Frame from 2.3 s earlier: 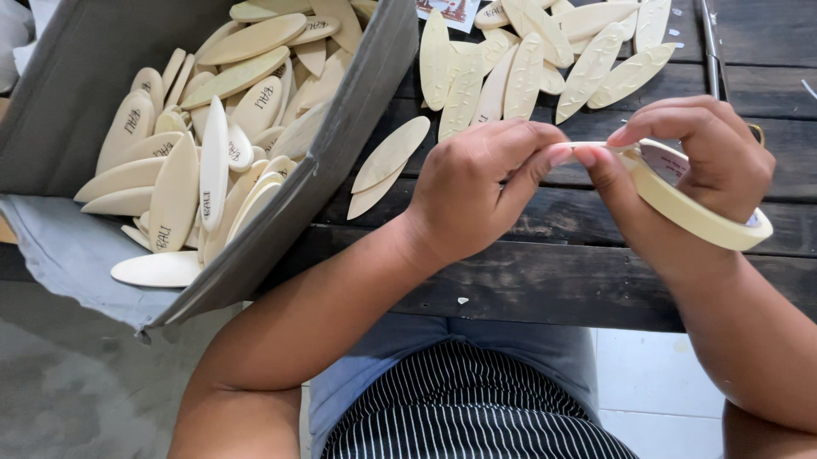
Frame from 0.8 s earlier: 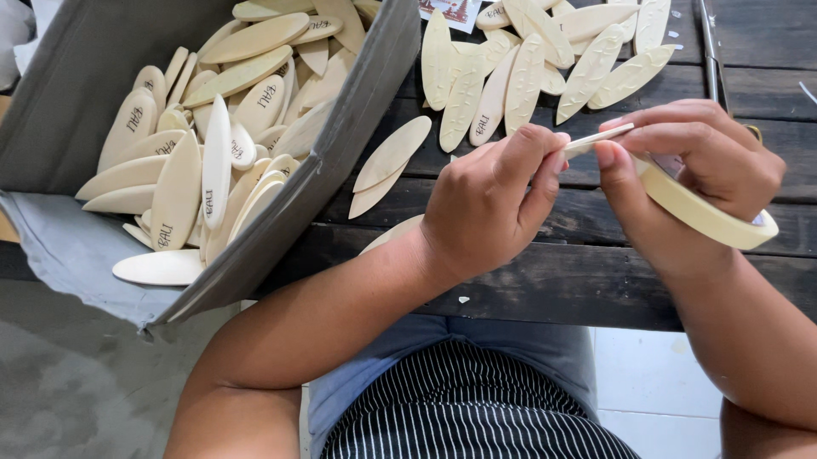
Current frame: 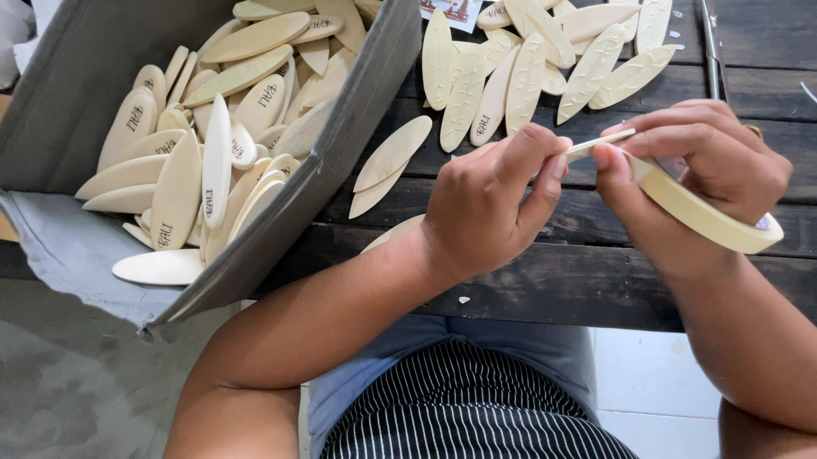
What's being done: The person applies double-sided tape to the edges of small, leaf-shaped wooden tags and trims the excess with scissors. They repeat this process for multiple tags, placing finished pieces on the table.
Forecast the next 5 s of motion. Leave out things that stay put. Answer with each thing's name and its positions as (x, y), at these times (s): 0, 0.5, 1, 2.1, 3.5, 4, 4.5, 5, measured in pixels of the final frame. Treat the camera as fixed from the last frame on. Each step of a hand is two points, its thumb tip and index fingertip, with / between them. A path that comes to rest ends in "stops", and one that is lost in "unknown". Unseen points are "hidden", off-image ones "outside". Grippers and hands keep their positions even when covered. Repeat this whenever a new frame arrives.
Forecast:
roll of pale yellow tape: (709, 204) (687, 193) (691, 197) (700, 192) (699, 200) (702, 203) (694, 201) (705, 201)
leaf-shaped wooden tag: (577, 149) (543, 155) (553, 160) (547, 145) (556, 141) (565, 145) (552, 153) (550, 155)
left hand: (558, 164)/(558, 156) (556, 162)/(536, 159) (567, 165)/(576, 161) (554, 148)/(550, 140) (558, 153)/(562, 134) (561, 156)/(571, 141) (572, 163)/(558, 153) (561, 157)/(560, 150)
right hand: (593, 142)/(618, 153) (571, 146)/(595, 137) (581, 151)/(600, 149) (589, 159)/(599, 145) (581, 144)/(604, 136) (587, 139)/(613, 143) (585, 144)/(601, 137) (596, 140)/(601, 141)

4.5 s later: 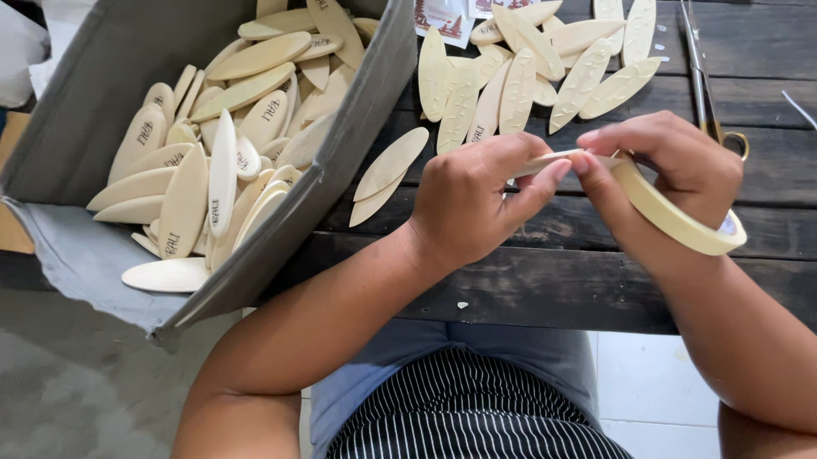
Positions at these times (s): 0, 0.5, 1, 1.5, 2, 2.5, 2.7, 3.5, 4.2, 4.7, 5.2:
leaf-shaped wooden tag: (543, 161) (541, 162) (543, 158) (542, 157) (541, 160) (538, 176) (536, 178) (530, 167) (522, 170) (521, 171) (515, 170)
left hand: (561, 169)/(548, 160) (551, 164)/(550, 158) (550, 162)/(551, 155) (549, 161)/(550, 156) (548, 162)/(549, 156) (548, 153)/(574, 167) (546, 158)/(564, 176) (551, 155)/(562, 175) (552, 159)/(558, 181) (554, 160)/(561, 163) (551, 159)/(556, 160)
right hand: (574, 152)/(589, 145) (584, 148)/(589, 149) (585, 149)/(595, 148) (584, 150)/(601, 151) (581, 145)/(587, 143) (569, 157)/(579, 154) (570, 158)/(576, 155) (569, 162)/(578, 158) (569, 155)/(582, 156) (571, 157)/(573, 156) (563, 159)/(570, 152)

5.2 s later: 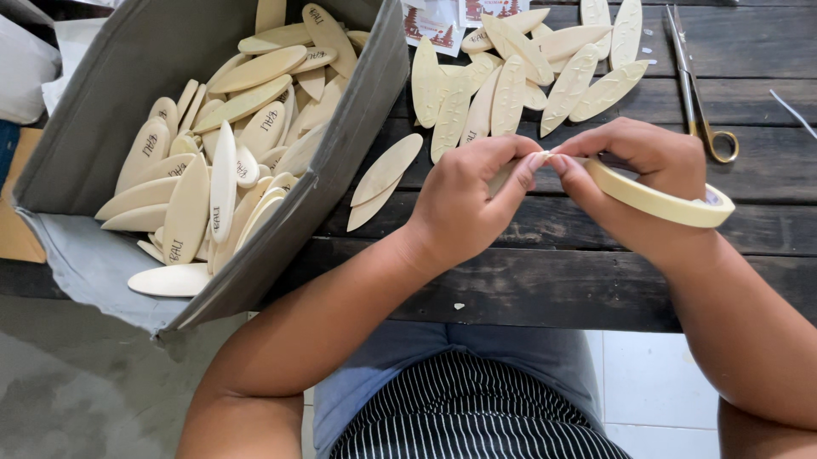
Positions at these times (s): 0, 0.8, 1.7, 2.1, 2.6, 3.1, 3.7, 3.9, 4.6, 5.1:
roll of pale yellow tape: (660, 191) (661, 193) (659, 190) (657, 189) (652, 191) (646, 200) (647, 201) (619, 208) (625, 197) (633, 182)
leaf-shaped wooden tag: (506, 173) (505, 176) (502, 170) (499, 170) (499, 172) (497, 167) (478, 134) (480, 147) (534, 138) (464, 112)
left hand: (539, 162)/(545, 163) (539, 164)/(531, 177) (541, 157)/(547, 168) (537, 156)/(538, 168) (540, 159)/(528, 177) (540, 151)/(540, 168) (485, 100)/(520, 119) (484, 99)/(519, 103) (547, 152)/(557, 137) (461, 94)/(481, 97)
right hand: (553, 161)/(559, 154) (554, 162)/(560, 160) (552, 163)/(557, 154) (549, 159)/(558, 157) (544, 163)/(550, 156) (545, 156)/(556, 157) (557, 148)/(559, 160) (525, 167)/(518, 165) (520, 170)/(535, 205) (583, 132)/(527, 155)

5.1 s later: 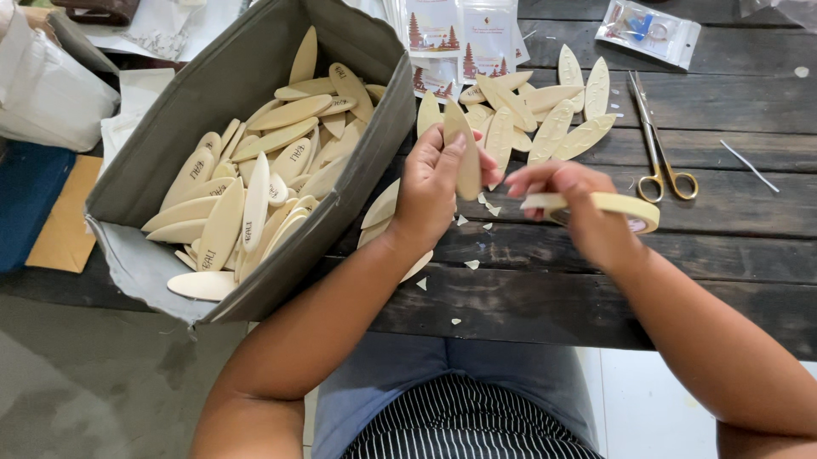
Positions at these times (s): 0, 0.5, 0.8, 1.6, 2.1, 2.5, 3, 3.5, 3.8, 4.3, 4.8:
roll of pale yellow tape: (603, 209) (599, 208) (595, 212) (600, 216) (604, 230) (613, 249) (614, 213) (601, 218) (599, 219) (606, 207) (610, 211)
leaf-shaped wooden tag: (462, 150) (490, 169) (483, 167) (489, 175) (485, 164) (460, 146) (497, 186) (489, 181) (489, 181) (475, 172) (472, 169)
left hand: (459, 136)/(476, 139) (528, 198)/(515, 178) (514, 185)/(509, 170) (513, 184)/(512, 171) (518, 188)/(507, 176) (497, 160)/(480, 154) (521, 212)/(513, 198) (527, 201)/(507, 191) (524, 194)/(512, 190) (511, 182)/(495, 184) (512, 175)/(497, 176)
right hand: (559, 167)/(515, 187) (568, 166)/(526, 162) (539, 176)/(523, 167) (521, 184)/(528, 182) (526, 192)/(526, 191) (536, 219)/(541, 221) (562, 170)/(544, 181) (541, 175)/(528, 173) (537, 180)/(529, 175) (533, 185)/(532, 157) (527, 176)/(532, 171)

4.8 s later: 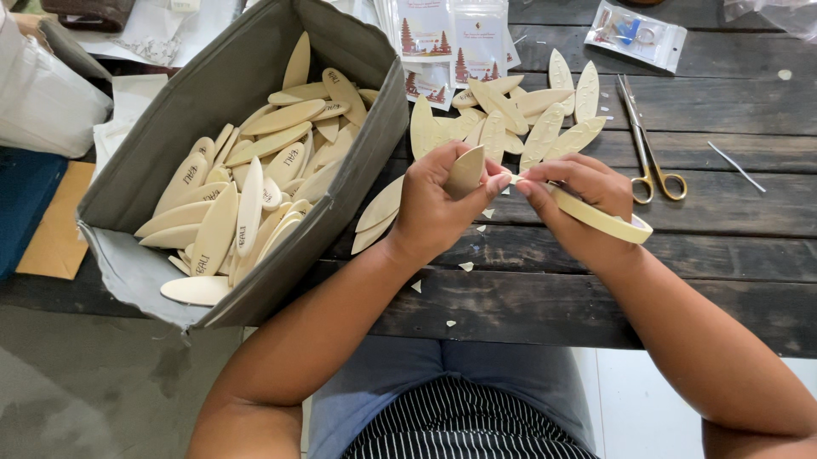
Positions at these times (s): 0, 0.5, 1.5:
roll of pale yellow tape: (600, 213) (614, 202) (602, 222)
leaf-shaped wooden tag: (465, 172) (484, 160) (516, 172)
left hand: (503, 178)/(489, 179) (480, 154)/(485, 141) (497, 170)/(506, 156)
right hand: (518, 179)/(523, 174) (541, 159)/(544, 160) (513, 181)/(517, 177)

